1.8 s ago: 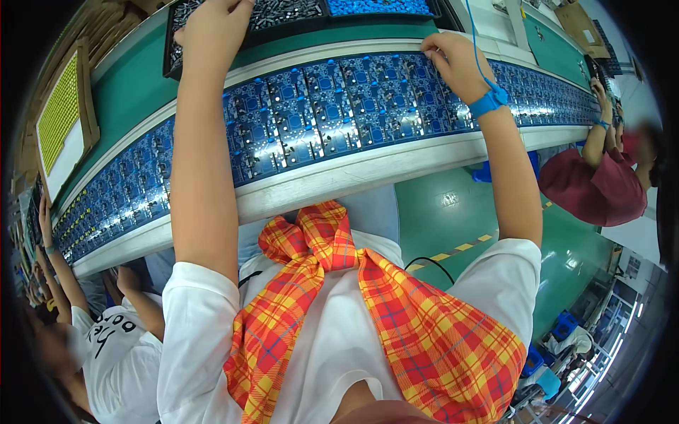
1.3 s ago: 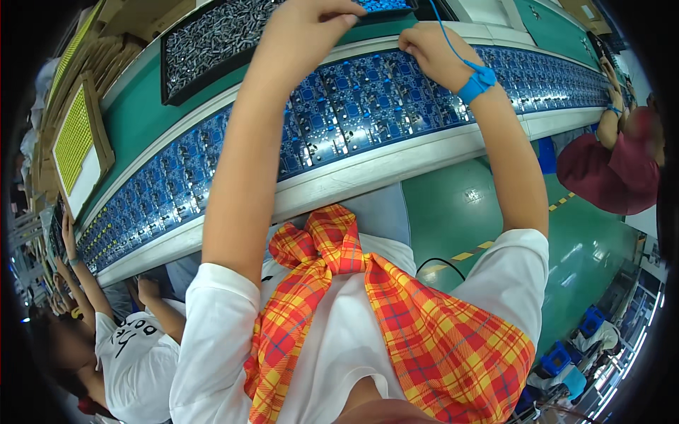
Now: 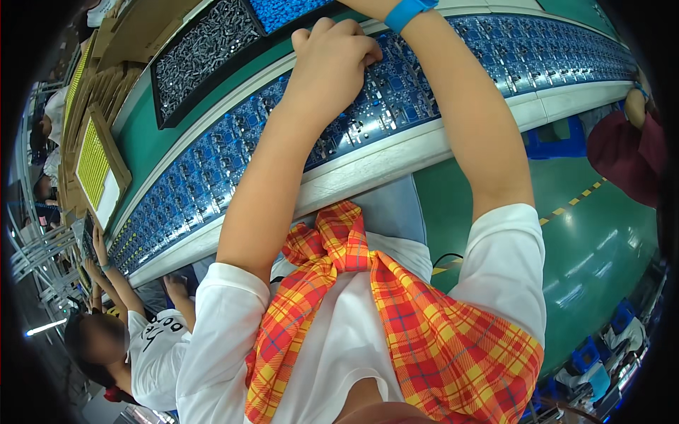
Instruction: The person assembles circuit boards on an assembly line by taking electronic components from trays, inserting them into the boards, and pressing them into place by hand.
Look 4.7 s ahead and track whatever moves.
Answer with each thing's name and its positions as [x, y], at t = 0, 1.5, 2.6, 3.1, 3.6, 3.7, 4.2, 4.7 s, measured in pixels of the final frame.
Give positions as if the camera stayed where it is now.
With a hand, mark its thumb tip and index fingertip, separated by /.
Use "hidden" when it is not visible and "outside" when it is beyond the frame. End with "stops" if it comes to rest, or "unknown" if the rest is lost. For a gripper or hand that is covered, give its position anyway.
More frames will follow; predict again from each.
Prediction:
left hand: [367, 55]/[374, 57] [289, 10]/[292, 12] [366, 56]/[371, 53] [381, 84]/[385, 83] [386, 87]/[387, 86] [378, 66]/[378, 65] [228, 45]/[222, 47] [223, 48]/[219, 54]
right hand: outside [412, 55]/[404, 50] outside outside outside outside [418, 83]/[410, 77] [420, 85]/[414, 80]

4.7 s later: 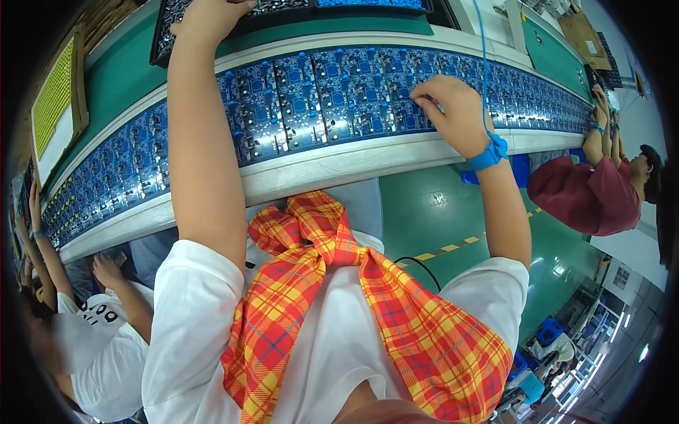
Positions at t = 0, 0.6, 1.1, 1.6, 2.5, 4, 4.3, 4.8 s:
small black capacitor: hidden hidden [399, 57] [401, 73] hidden hidden hidden hidden
left hand: [244, 3]/[234, 9] outside [392, 53]/[398, 48] [398, 67]/[401, 64] [393, 115]/[394, 118] outside outside outside
right hand: [422, 100]/[417, 94] [423, 102]/[417, 98] outside outside outside [433, 50]/[433, 45] stops

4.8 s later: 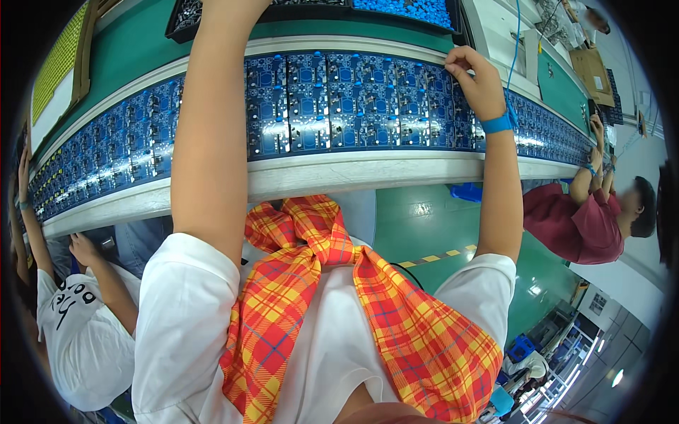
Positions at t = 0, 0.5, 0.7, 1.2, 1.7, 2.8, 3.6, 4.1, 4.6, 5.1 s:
small black capacitor: hidden hidden hidden hidden hidden hidden hidden hidden [425, 54] [419, 84]
left hand: outside outside outside outside outside outside outside [407, 25]/[403, 22] [419, 50]/[422, 42] [416, 80]/[420, 82]
right hand: [448, 65]/[449, 59] [446, 64]/[446, 58] [446, 63]/[446, 58] [447, 64]/[446, 59] [451, 67]/[447, 58] [450, 67]/[450, 62] [449, 66]/[447, 62] [446, 66]/[443, 62] [443, 22]/[443, 14] outside

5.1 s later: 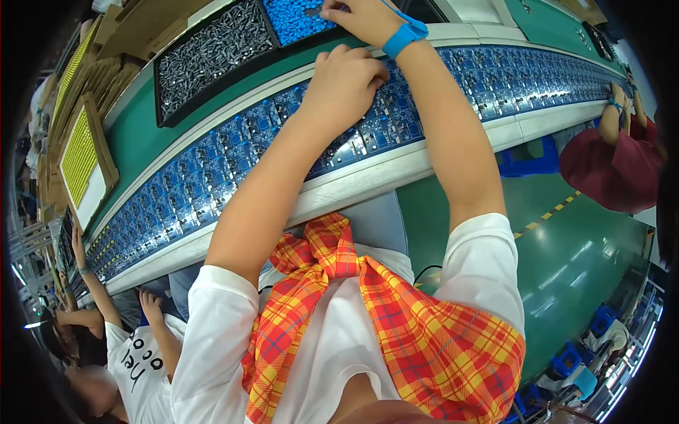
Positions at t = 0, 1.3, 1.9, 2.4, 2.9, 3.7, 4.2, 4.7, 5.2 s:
small blue component: hidden hidden hidden hidden [435, 38] [423, 72] [412, 78] [413, 79] hidden
left hand: [378, 79]/[383, 79] [368, 76]/[383, 75] [366, 77]/[376, 77] [394, 84]/[396, 80] [261, 20]/[243, 23] [275, 26]/[277, 21] [278, 6]/[283, 5] [407, 29]/[407, 28] [406, 50]/[411, 46]
right hand: [322, 13]/[327, 11] [331, 3]/[336, 1] [336, 3]/[340, 1] outside [438, 41]/[437, 39] [429, 73]/[423, 67] [418, 77]/[413, 72] [420, 78]/[413, 74] [407, 4]/outside

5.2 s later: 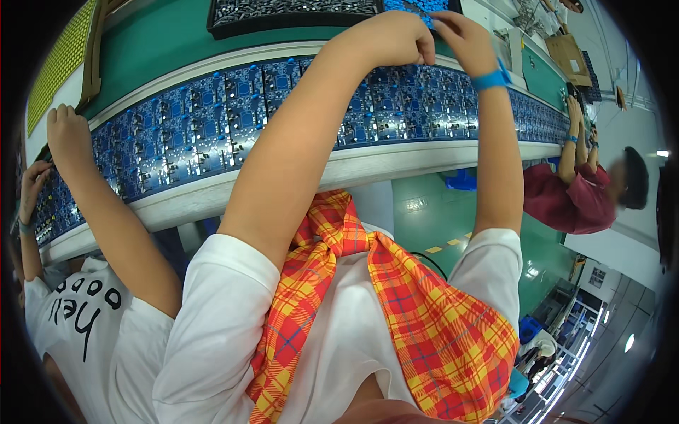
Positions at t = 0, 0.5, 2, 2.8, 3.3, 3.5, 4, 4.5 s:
small blue component: hidden hidden [435, 101] [425, 112] hidden hidden hidden hidden
small black capacitor: hidden hidden hidden hidden [417, 82] [407, 96] [411, 130] [400, 133]
left hand: [425, 60]/[429, 59] [408, 93]/[414, 98] outside outside [411, 81]/[415, 77] [401, 94]/[405, 88] [404, 128]/[410, 127] [395, 127]/[401, 129]
right hand: [437, 23]/[433, 14] [403, 9]/[404, 8] [441, 104]/[435, 96] [433, 113]/[428, 107] [440, 99]/[432, 83] [441, 36]/[438, 22] [399, 0]/[397, 1] outside

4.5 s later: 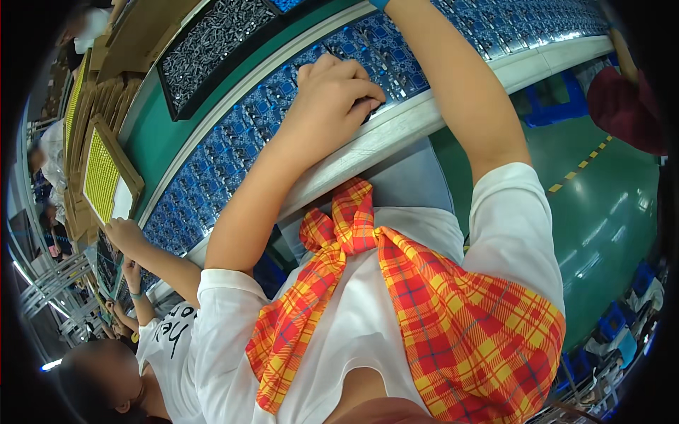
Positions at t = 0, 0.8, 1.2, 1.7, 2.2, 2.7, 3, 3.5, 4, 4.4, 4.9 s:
small blue component: hidden hidden outside [388, 11] [383, 16] hidden hidden hidden hidden hidden hidden
small black capacitor: hidden hidden hidden hidden [195, 27] [348, 14] [348, 23] [368, 40] [370, 43] hidden hidden
left hand: [370, 102]/[380, 100] [373, 108]/[386, 109] [196, 69]/[191, 69] [204, 60]/[205, 59] [188, 35]/[190, 32] [343, 13]/[346, 12] [342, 23]/[344, 14] [360, 37]/[365, 30] [360, 43]/[369, 41] stops
right hand: outside outside outside [390, 7]/[385, 4] [386, 12]/[381, 10] outside outside outside outside outside outside

